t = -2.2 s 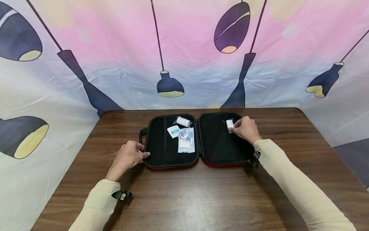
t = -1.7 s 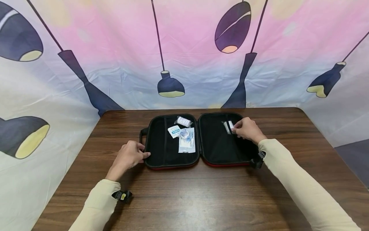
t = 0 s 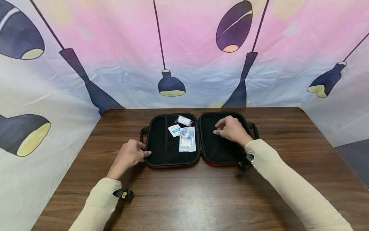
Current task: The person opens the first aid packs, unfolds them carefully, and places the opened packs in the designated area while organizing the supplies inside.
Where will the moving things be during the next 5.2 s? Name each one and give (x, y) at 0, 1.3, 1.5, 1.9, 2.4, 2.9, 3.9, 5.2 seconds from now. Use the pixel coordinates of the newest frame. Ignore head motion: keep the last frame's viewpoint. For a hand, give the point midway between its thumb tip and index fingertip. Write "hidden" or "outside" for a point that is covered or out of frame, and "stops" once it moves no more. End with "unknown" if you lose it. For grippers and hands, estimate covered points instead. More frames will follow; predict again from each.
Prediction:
tape roll in clear wrapper: (185, 133) (185, 133) (185, 133) (185, 134) (192, 130) (217, 132) (243, 135) (230, 138)
right hand: (211, 130) (182, 133) (182, 134) (181, 134) (189, 130) (215, 132) (243, 135) (234, 135)

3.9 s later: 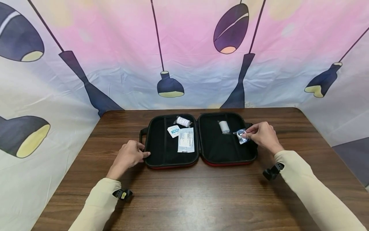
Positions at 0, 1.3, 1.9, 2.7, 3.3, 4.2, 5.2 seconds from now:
tape roll in clear wrapper: (242, 135) (229, 138) stops
wrapped bandage roll with printed label: (183, 121) (183, 121) (183, 121) (183, 121) (182, 120) (216, 116) (249, 142)
right hand: (241, 135) (233, 135) (213, 123) (182, 120) (180, 120) (216, 116) (249, 141)

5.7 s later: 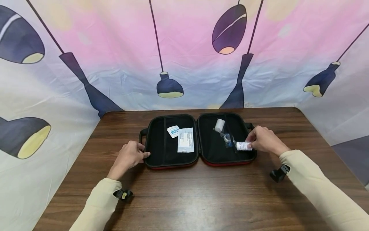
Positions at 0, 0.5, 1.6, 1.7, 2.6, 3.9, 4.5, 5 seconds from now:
wrapped bandage roll with printed label: (244, 146) (240, 148) (228, 147) stops
left hand: (141, 152) (141, 152) (141, 152) (141, 152) (143, 144) (161, 129) (165, 132) (165, 132)
right hand: (243, 145) (238, 148) (234, 146) (234, 146) (246, 138) stops

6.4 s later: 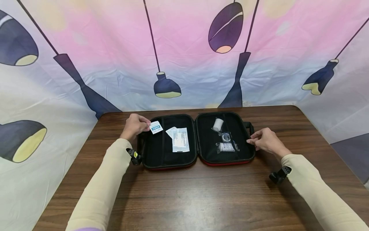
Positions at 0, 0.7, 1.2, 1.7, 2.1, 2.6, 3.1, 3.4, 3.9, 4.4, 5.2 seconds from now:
white wipe sachet with blue label: (156, 127) (159, 130) (165, 129) stops
white wipe sachet with faint print: (171, 132) (171, 132) (171, 132) (171, 132) (171, 132) (171, 132) (172, 132) (173, 133) (171, 130) (163, 128) (155, 137)
left hand: (144, 124) (148, 126) (155, 126) (153, 124) (155, 127) (160, 133) (162, 133) (163, 134) (161, 131) (151, 125) (144, 133)

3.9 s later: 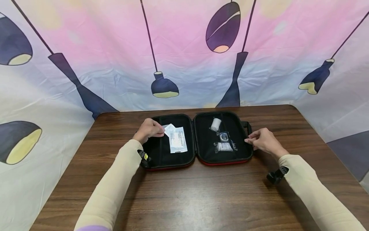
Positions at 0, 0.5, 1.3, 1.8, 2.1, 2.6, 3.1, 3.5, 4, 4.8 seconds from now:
white wipe sachet with faint print: (169, 130) (161, 129) (152, 137) (159, 139) (162, 138) stops
left hand: (159, 131) (149, 125) (142, 133) (149, 134) (152, 134) (153, 134) (156, 136) (162, 142) (164, 142) (159, 137)

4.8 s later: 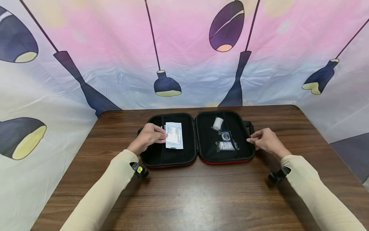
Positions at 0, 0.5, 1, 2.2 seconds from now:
flat cotton swab packet: (174, 135) (155, 140) (149, 147) (167, 151)
left hand: (161, 135) (142, 140) (136, 147) (155, 152)

